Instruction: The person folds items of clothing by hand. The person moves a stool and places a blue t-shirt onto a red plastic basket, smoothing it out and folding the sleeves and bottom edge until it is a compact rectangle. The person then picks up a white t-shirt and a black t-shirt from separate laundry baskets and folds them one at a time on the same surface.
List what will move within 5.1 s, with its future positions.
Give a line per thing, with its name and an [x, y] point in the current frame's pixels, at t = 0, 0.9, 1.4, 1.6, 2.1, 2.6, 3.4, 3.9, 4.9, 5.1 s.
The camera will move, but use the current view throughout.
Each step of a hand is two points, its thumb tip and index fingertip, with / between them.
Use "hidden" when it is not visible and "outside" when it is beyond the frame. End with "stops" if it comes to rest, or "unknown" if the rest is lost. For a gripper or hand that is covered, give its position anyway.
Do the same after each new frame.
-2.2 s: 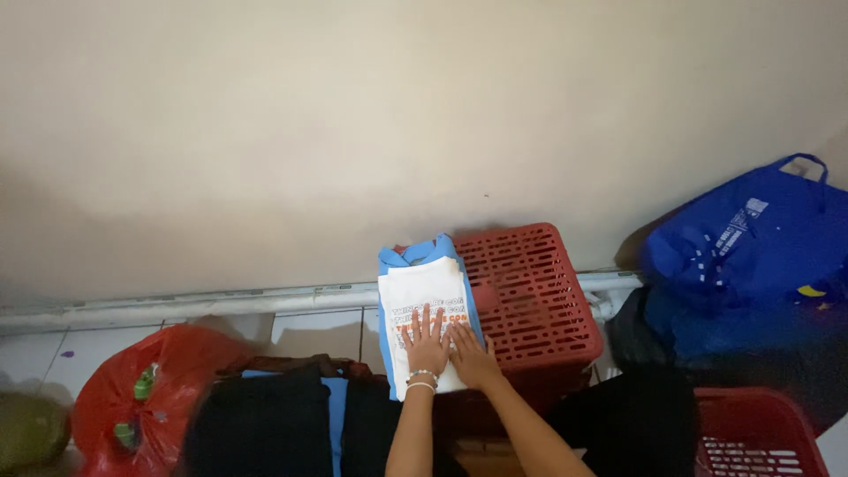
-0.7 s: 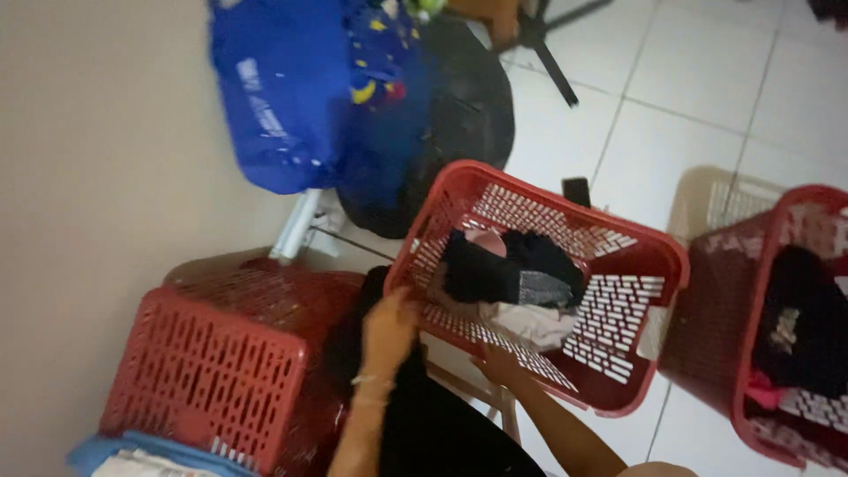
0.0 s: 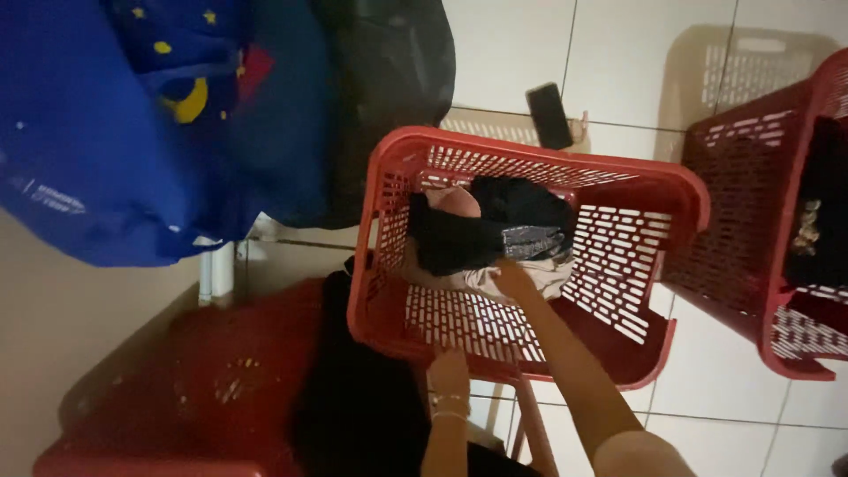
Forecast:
black t-shirt with square print: [484, 241] [484, 241] [498, 239] [485, 259] [486, 368] outside outside outside outside hidden
left hand: [476, 370]/[468, 344] [474, 373]/[466, 352] [474, 365]/[467, 348] [476, 361]/[468, 344] [482, 343]/[480, 322] outside outside outside outside outside
right hand: [489, 275]/[489, 262] [513, 252]/[518, 241] [507, 251]/[512, 248] [493, 280]/[493, 280] [505, 394]/[496, 357] outside/[408, 401] outside outside outside outside

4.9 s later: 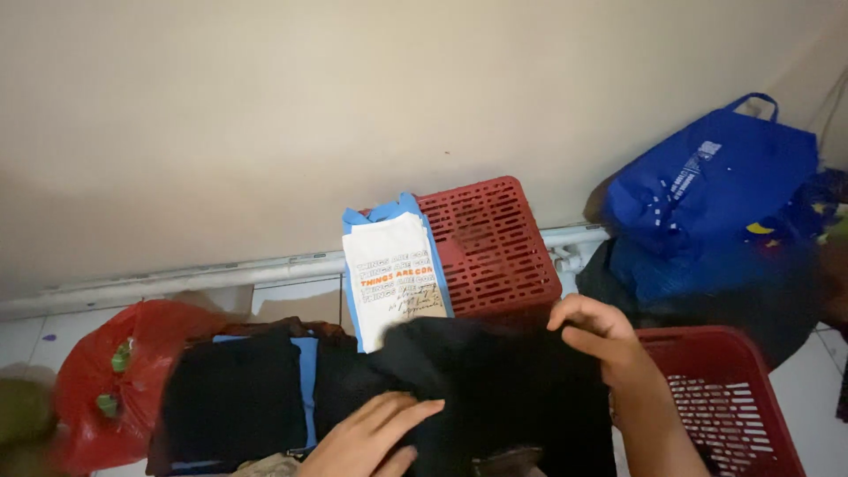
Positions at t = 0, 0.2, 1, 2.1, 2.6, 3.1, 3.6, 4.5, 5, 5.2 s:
black t-shirt with square print: [484, 397] [499, 407] [477, 345] [477, 322] [477, 313] [489, 318] [380, 217] [420, 323] stops
left hand: [396, 443]/[425, 394] [478, 412]/[475, 345] [402, 338]/[398, 297] [353, 271]/[351, 274] [290, 298]/[299, 281] [294, 269]/[300, 256] [308, 133]/[322, 131] [235, 392]/[257, 379] [253, 419]/[270, 416] [265, 424]/[273, 426]
right hand: [565, 337]/[556, 327] [539, 405]/[520, 347] [562, 340]/[565, 313] [598, 280]/[603, 266] [648, 286]/[645, 270] [662, 177]/[649, 179] [436, 280]/[440, 249] [592, 371]/[571, 348] [549, 360]/[560, 344] [570, 347]/[572, 336]

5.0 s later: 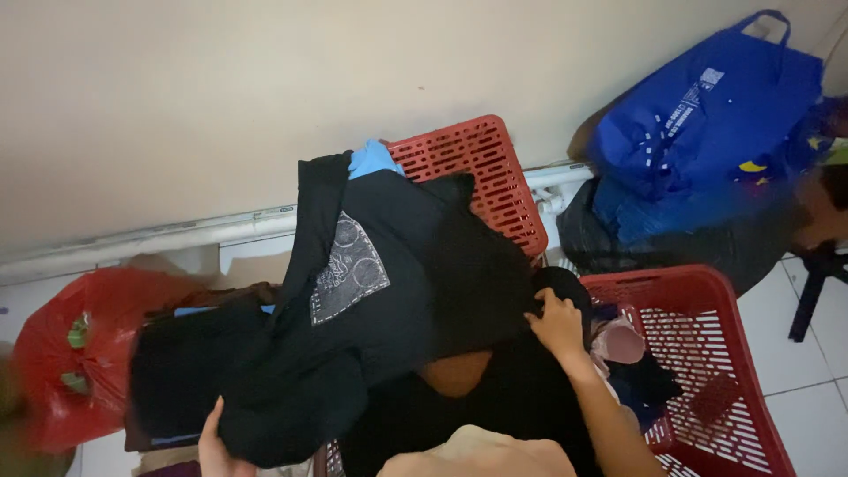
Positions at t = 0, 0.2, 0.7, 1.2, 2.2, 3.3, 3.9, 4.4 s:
black t-shirt with square print: [391, 291] [395, 290] [392, 290] [385, 286] [396, 298] [396, 295] [388, 176] [387, 245]
left hand: [220, 400]/[240, 393] [235, 402]/[246, 401] [261, 399]/[257, 408] [246, 407]/[237, 416] [246, 395]/[241, 405] [248, 423]/[239, 419] outside [54, 325]/[79, 321]
right hand: [527, 314]/[538, 298] [548, 301]/[550, 290] [541, 301]/[552, 302] [482, 294]/[490, 283] [562, 318]/[570, 312] [551, 333]/[564, 329] [757, 76]/[777, 75] [748, 200]/[773, 194]

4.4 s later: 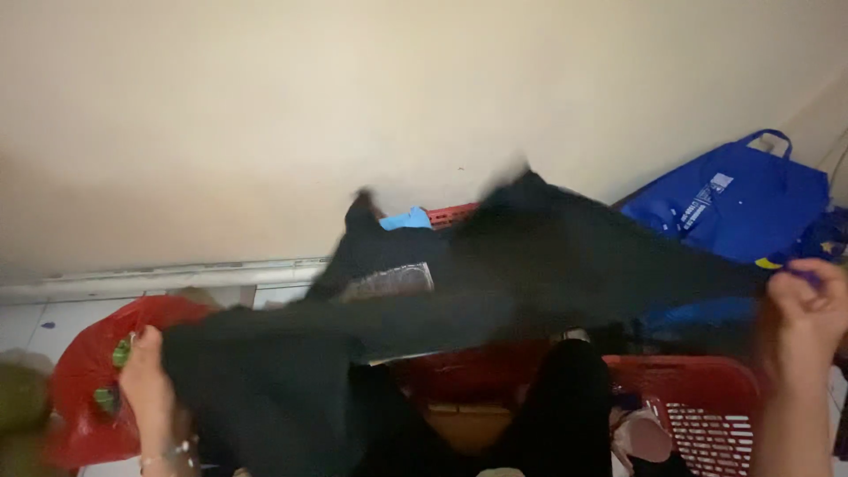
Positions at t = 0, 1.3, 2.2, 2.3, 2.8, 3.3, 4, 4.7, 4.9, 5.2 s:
black t-shirt with square print: [437, 291] [444, 271] [456, 332] [455, 332] [460, 338] [453, 167] [469, 300] [447, 265] stops
left hand: [151, 331]/[168, 331] [190, 328]/[200, 322] [272, 437]/[279, 430] [263, 440]/[268, 437] [297, 431]/[296, 439] [102, 214]/[115, 209] [340, 404]/[342, 400] [345, 318]/[344, 323] [353, 325]/[353, 333] [331, 321]/[332, 331]
right hand: [764, 283]/[787, 280] [733, 249]/[739, 259] [674, 403]/[671, 401] [694, 398]/[690, 399] [641, 423]/[635, 429] [804, 129]/[808, 125] [668, 354]/[666, 348] [562, 289]/[563, 304] [565, 278]/[562, 290] [569, 278]/[564, 286]

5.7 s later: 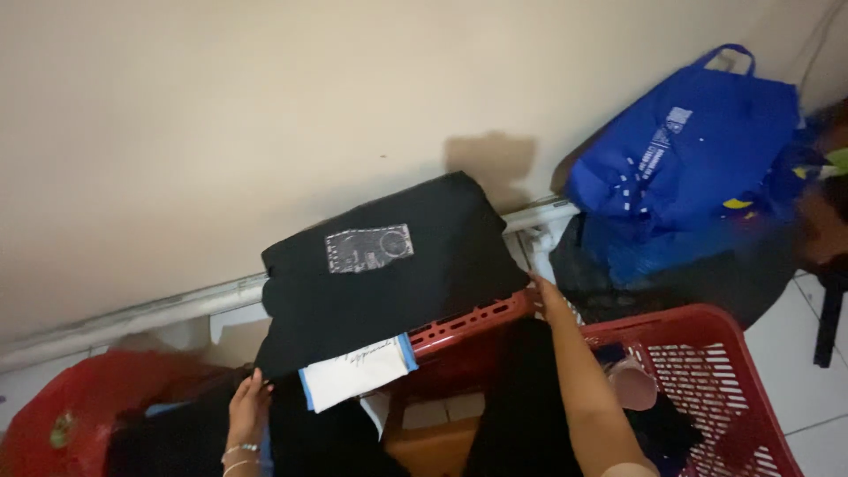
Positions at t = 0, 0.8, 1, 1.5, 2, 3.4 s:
black t-shirt with square print: [387, 272] [417, 262] [418, 264] [431, 273] [406, 277] [411, 266]
left hand: [258, 366]/[262, 372] [202, 354]/[202, 358] [254, 356]/[258, 366] [297, 377]/[282, 377] [305, 311]/[297, 311] [327, 319]/[323, 300]
right hand: [528, 269]/[525, 277] [625, 247]/[627, 250] [606, 264]/[608, 266] [665, 256]/[672, 254] [410, 302]/[414, 292] [399, 333]/[399, 289]

